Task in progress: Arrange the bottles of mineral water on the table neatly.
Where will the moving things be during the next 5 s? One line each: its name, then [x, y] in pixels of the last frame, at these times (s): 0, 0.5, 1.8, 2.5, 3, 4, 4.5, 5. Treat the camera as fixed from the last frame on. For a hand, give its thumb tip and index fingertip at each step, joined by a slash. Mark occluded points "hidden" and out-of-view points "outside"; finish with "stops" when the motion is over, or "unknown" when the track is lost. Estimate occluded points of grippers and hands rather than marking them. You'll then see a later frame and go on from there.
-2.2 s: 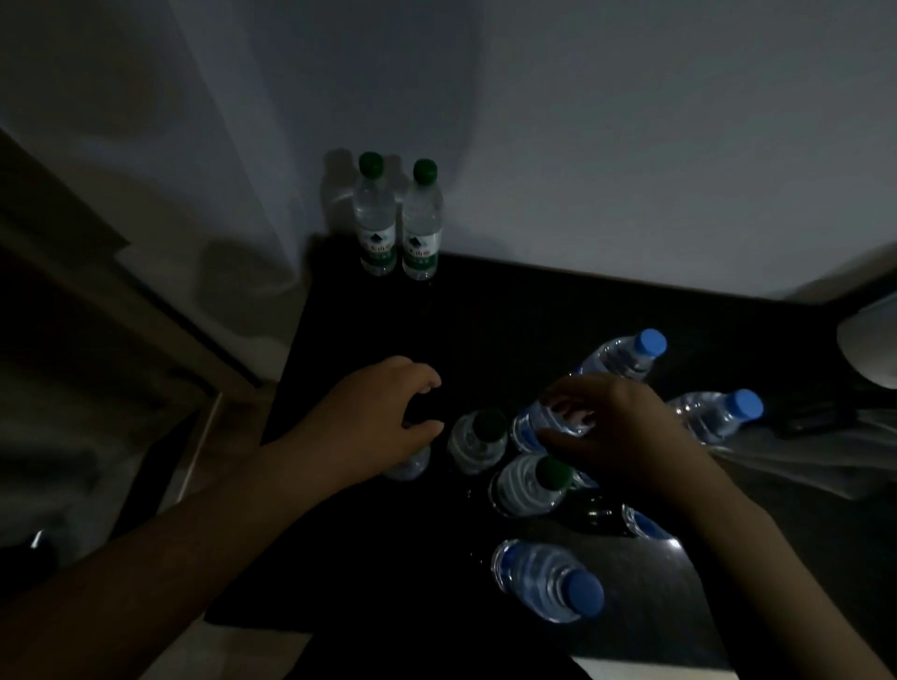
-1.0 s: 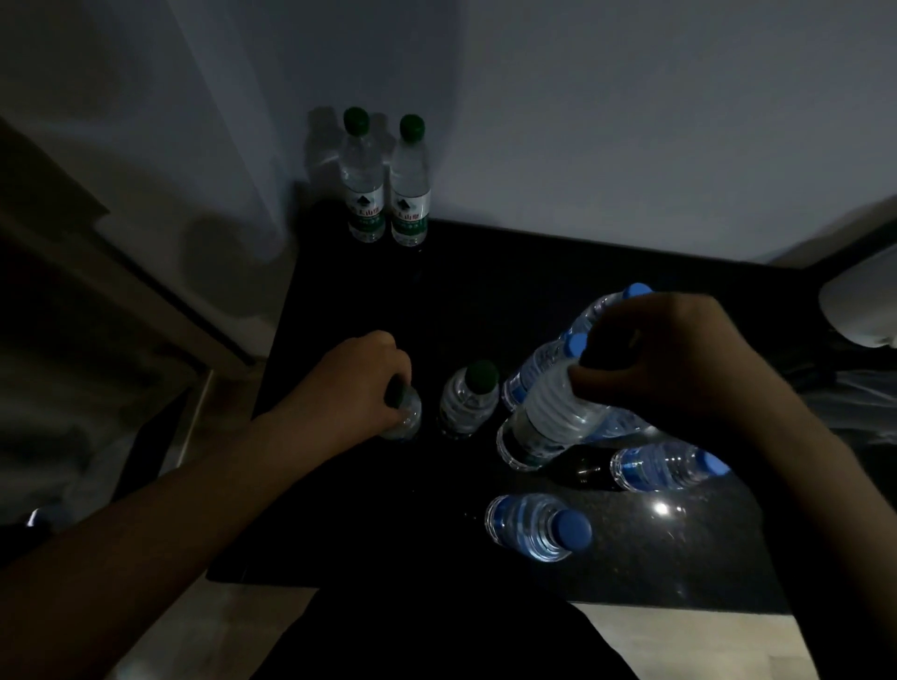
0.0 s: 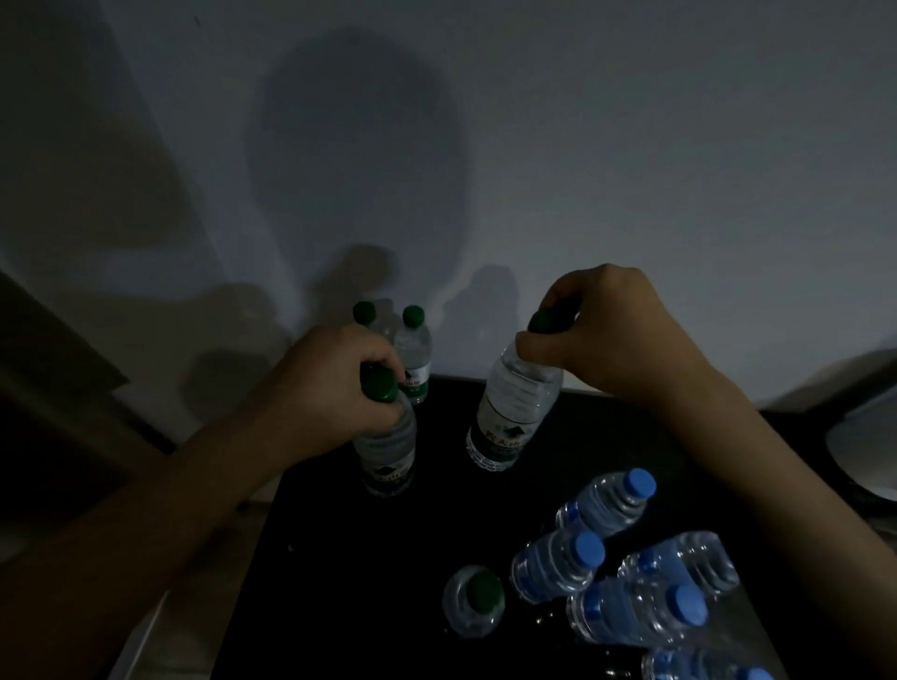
green-capped water bottle: [514, 395] [472, 357] [447, 352] [456, 353] stops
green-capped water bottle: [384, 435] [389, 423] [386, 420] [483, 385] [506, 359] [497, 363] [498, 364] [497, 370]
left hand: [397, 409]/[407, 380] [397, 404]/[409, 386] [391, 408]/[404, 393] [492, 366]/[499, 352] [516, 339]/[521, 328] [505, 343]/[505, 330] [515, 340]/[516, 321] [508, 396]/[507, 373]
right hand: [519, 340]/[542, 329] [468, 326]/[491, 322] [450, 329]/[470, 315] [552, 419]/[558, 404] [571, 430]/[572, 413] [567, 428]/[567, 410] [569, 427]/[571, 408] [564, 454]/[568, 434]

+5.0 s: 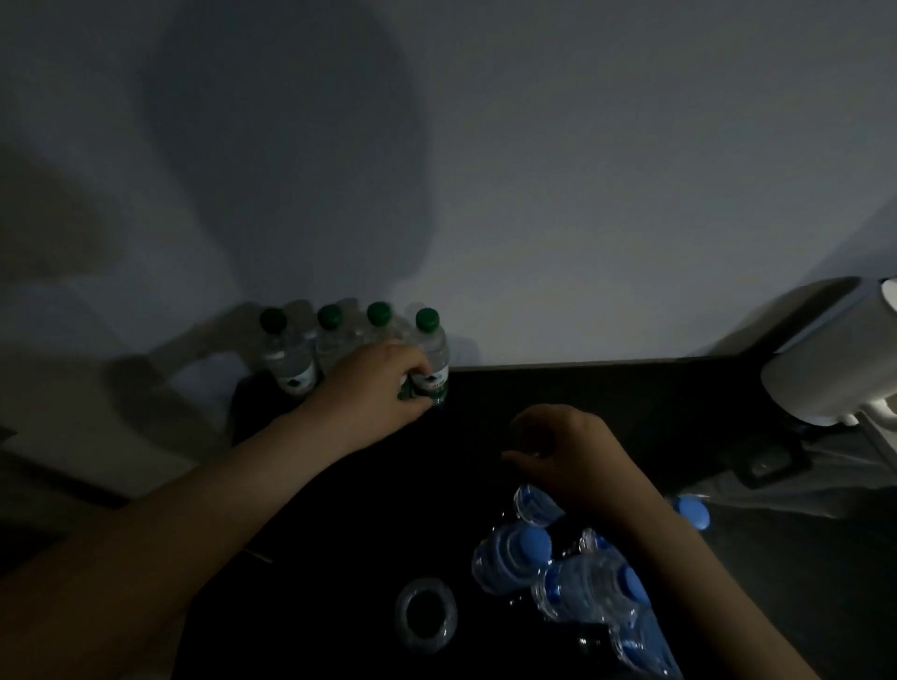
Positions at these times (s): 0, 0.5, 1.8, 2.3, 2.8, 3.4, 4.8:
green-capped water bottle: [426, 614] [426, 614] [407, 581] [385, 513] [425, 422] [474, 364] [477, 355]
blue-capped water bottle: [510, 557] [510, 557] [506, 570] [511, 547] [517, 455] [553, 403] [546, 400]
left hand: [433, 396]/[431, 371] [399, 595]/[396, 561] [403, 581]/[383, 569] [400, 491]/[368, 490] [441, 381]/[413, 381] [494, 324]/[472, 331] [494, 325]/[475, 318]
right hand: [500, 451]/[503, 427] [511, 559]/[509, 520] [518, 566]/[524, 536] [519, 530]/[529, 504] [529, 426]/[542, 408] [564, 372]/[576, 355] [554, 370]/[564, 355]

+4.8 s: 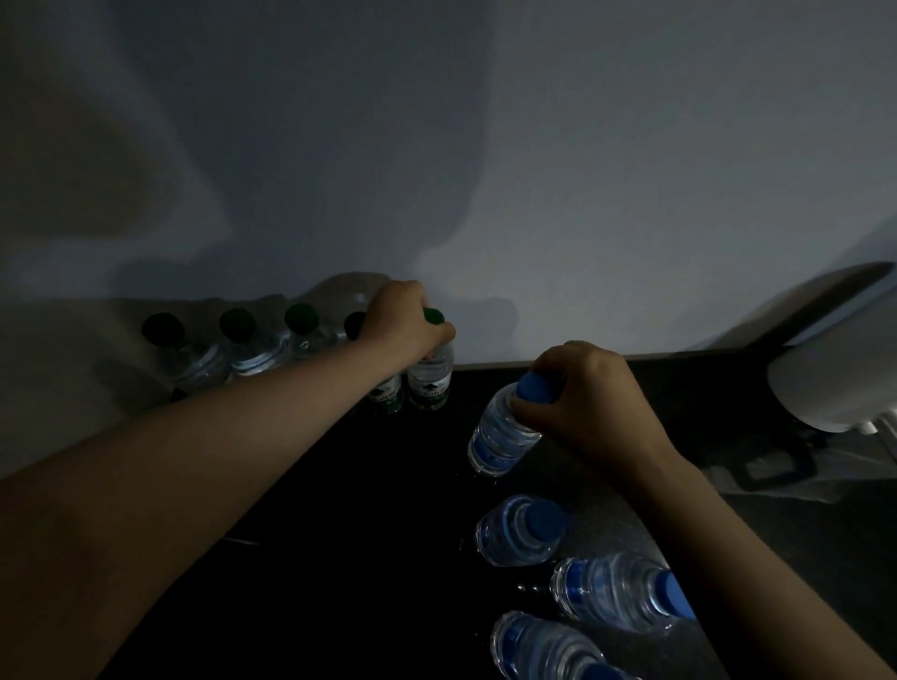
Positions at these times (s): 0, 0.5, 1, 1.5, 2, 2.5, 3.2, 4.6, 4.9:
green-capped water bottle: [430, 365] [431, 364] [432, 363] [431, 363] [431, 364] [433, 366] [443, 343] stops
blue-capped water bottle: [506, 428] [512, 405] [494, 370] [480, 359] [478, 359] [510, 371] stops
blue-capped water bottle: [520, 530] [520, 530] [520, 530] [520, 530] [520, 530] [520, 530] [520, 530] [500, 491] [519, 441]
blue-capped water bottle: [551, 652] [551, 652] [551, 652] [551, 652] [551, 652] [551, 652] [551, 652] [563, 613] [584, 515]
left hand: [448, 329]/[423, 322] [447, 330]/[428, 327] [453, 326]/[432, 316] [456, 325]/[432, 311] [452, 326]/[431, 313] [455, 329]/[430, 314] [475, 512]/[468, 446] [522, 477]/[533, 454] [540, 421]/[547, 400]
right hand: [513, 396]/[527, 375] [515, 368]/[531, 351] [497, 331]/[516, 316] [482, 320]/[501, 307] [479, 321]/[501, 301] [521, 416]/[527, 388] [579, 649]/[578, 597] [596, 639]/[609, 605] [648, 532]/[651, 493]

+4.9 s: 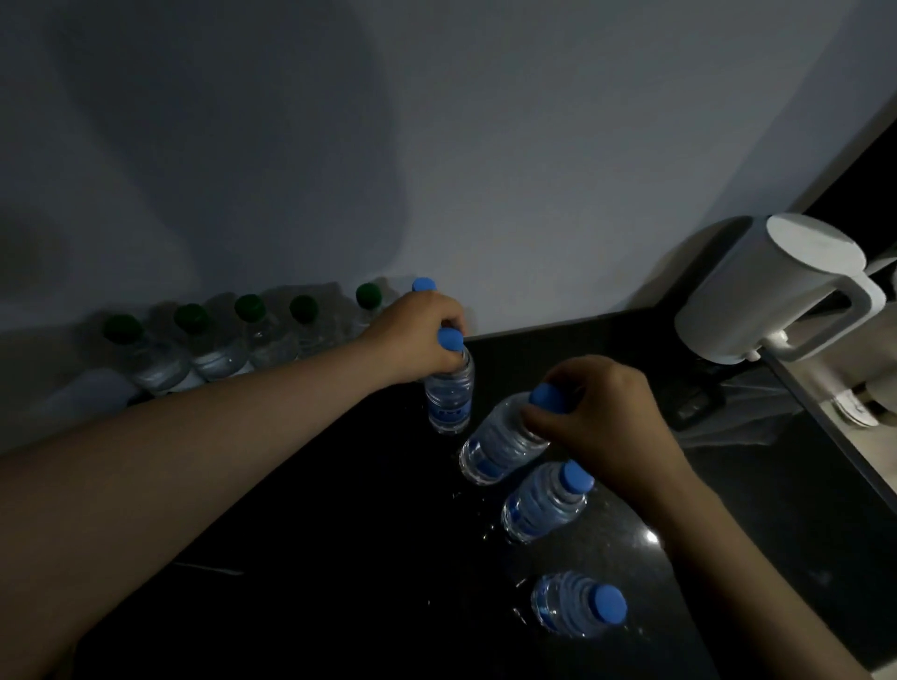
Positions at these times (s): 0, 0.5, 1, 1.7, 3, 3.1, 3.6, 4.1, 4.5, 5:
blue-capped water bottle: [448, 386] [465, 347] [462, 328] [464, 329] [464, 328] [463, 328] [464, 329] [466, 330] [462, 323] [462, 323]
blue-capped water bottle: [507, 437] [532, 384] [526, 368] [530, 363] [508, 321] stops
left hand: [457, 359]/[461, 343] [478, 316]/[481, 298] [473, 298]/[478, 283] [479, 296]/[481, 284] [480, 296]/[481, 282] [481, 296]/[483, 283] [480, 296]/[480, 284] [483, 294]/[477, 274] [464, 364]/[464, 335] [458, 538]/[461, 491]
right hand: [527, 413]/[534, 391] [541, 350]/[550, 329] [533, 333]/[542, 316] [537, 327]/[546, 313] [511, 279]/[530, 276] [511, 279]/[531, 277] [507, 282]/[534, 280] [559, 329]/[569, 312] [567, 441]/[569, 408] [585, 584]/[586, 552]

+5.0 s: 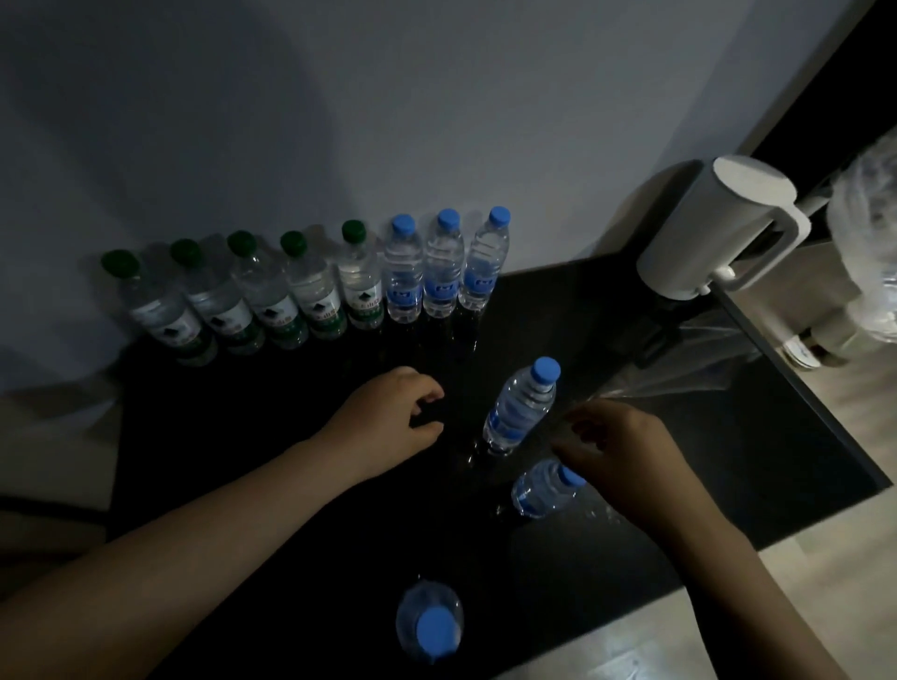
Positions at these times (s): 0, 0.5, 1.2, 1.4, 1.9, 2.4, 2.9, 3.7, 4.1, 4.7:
blue-capped water bottle: [520, 407] [520, 407] [520, 407] [520, 407] [520, 407] [520, 409] [544, 376] [547, 260] [530, 253] [526, 247]
blue-capped water bottle: [430, 621] [430, 621] [432, 622] [436, 622] [432, 583] [431, 492] [450, 436] [488, 350] [477, 342] [472, 337]
left hand: [446, 421]/[447, 387] [414, 549]/[417, 503] [451, 667]/[462, 594] [454, 654]/[473, 599] [448, 608]/[461, 572] [446, 496]/[459, 465] [471, 419]/[482, 393] [510, 324]/[519, 308] [498, 313]/[508, 294] [494, 303]/[503, 289]
right hand: [552, 443]/[553, 420] [525, 493]/[523, 461] [523, 505]/[523, 474] [530, 495]/[528, 466] [539, 451]/[540, 420] [528, 385]/[531, 348] [551, 337]/[559, 320] [553, 221]/[563, 210] [534, 217]/[542, 205] [532, 215]/[539, 206]

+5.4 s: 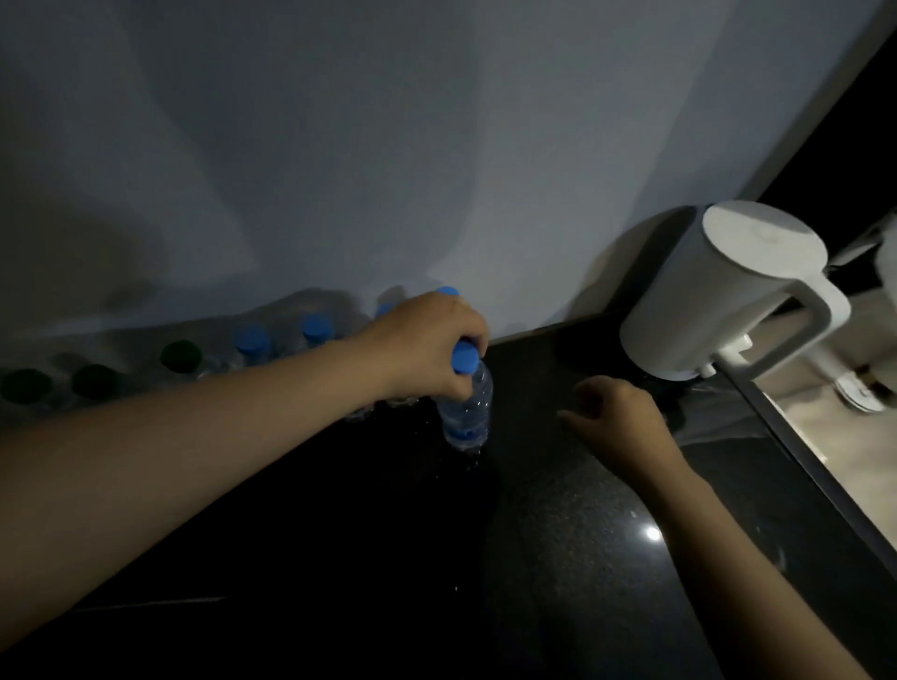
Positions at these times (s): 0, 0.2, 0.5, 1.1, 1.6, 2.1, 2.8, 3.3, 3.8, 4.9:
blue-capped water bottle: outside outside outside outside outside outside outside outside [501, 580] [558, 362]
blue-capped water bottle: [464, 400] [493, 374] [502, 348] [490, 341] [492, 341] [495, 332] stops
left hand: [466, 385]/[480, 362] [501, 351]/[512, 333] [512, 324]/[524, 305] [499, 309]/[508, 293] [503, 311]/[512, 284] [454, 456]/[471, 423] outside/[309, 643] outside outside/[288, 650] [391, 482]/[402, 449]
right hand: [562, 411]/[574, 385] [575, 416]/[586, 389] [563, 410]/[576, 386] [550, 410]/[561, 386] [561, 422]/[572, 395] [560, 546]/[572, 501] outside outside [486, 605]/[510, 573] [563, 343]/[556, 325]

